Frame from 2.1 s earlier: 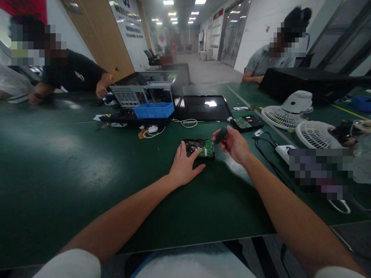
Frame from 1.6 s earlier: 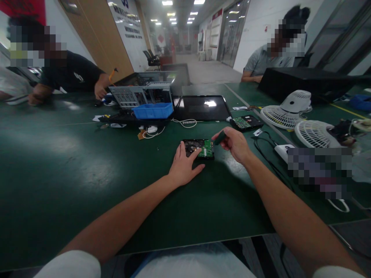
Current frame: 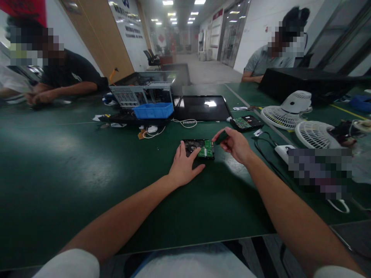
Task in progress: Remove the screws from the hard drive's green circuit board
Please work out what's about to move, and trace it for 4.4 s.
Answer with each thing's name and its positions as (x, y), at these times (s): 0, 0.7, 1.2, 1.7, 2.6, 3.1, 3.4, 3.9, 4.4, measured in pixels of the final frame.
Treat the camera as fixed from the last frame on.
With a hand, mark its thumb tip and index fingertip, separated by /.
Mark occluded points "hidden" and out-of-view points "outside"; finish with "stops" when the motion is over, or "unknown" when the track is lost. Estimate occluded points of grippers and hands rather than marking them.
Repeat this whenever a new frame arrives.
left hand: (203, 165)/(199, 148) (161, 141)/(164, 136) (156, 148)/(158, 148) (157, 147)/(158, 149) (162, 141)/(164, 140) (177, 147)/(180, 145) (179, 143)/(182, 141) (208, 156)/(210, 153) (208, 156)/(209, 153)

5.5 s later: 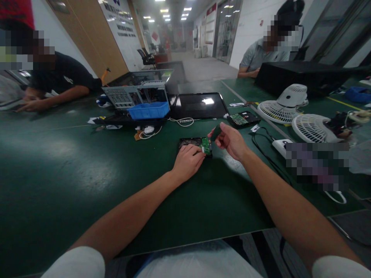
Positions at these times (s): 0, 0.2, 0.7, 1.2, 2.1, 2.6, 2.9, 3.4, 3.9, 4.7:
hard drive with green circuit board: (195, 148) (195, 148) (195, 148) (196, 148) (196, 161) (197, 160) (197, 161) (200, 160) stops
left hand: (204, 157)/(205, 156) (204, 156)/(205, 156) (205, 156)/(205, 157) (201, 152)/(195, 138) (183, 146)/(184, 141) (188, 143)/(190, 141) (191, 143)/(193, 139) (192, 146)/(194, 142) stops
right hand: (221, 122)/(215, 131) (221, 123)/(215, 131) (221, 123)/(215, 132) (225, 119)/(217, 129) (228, 118)/(219, 129) (225, 120)/(217, 130) (223, 121)/(216, 130) stops

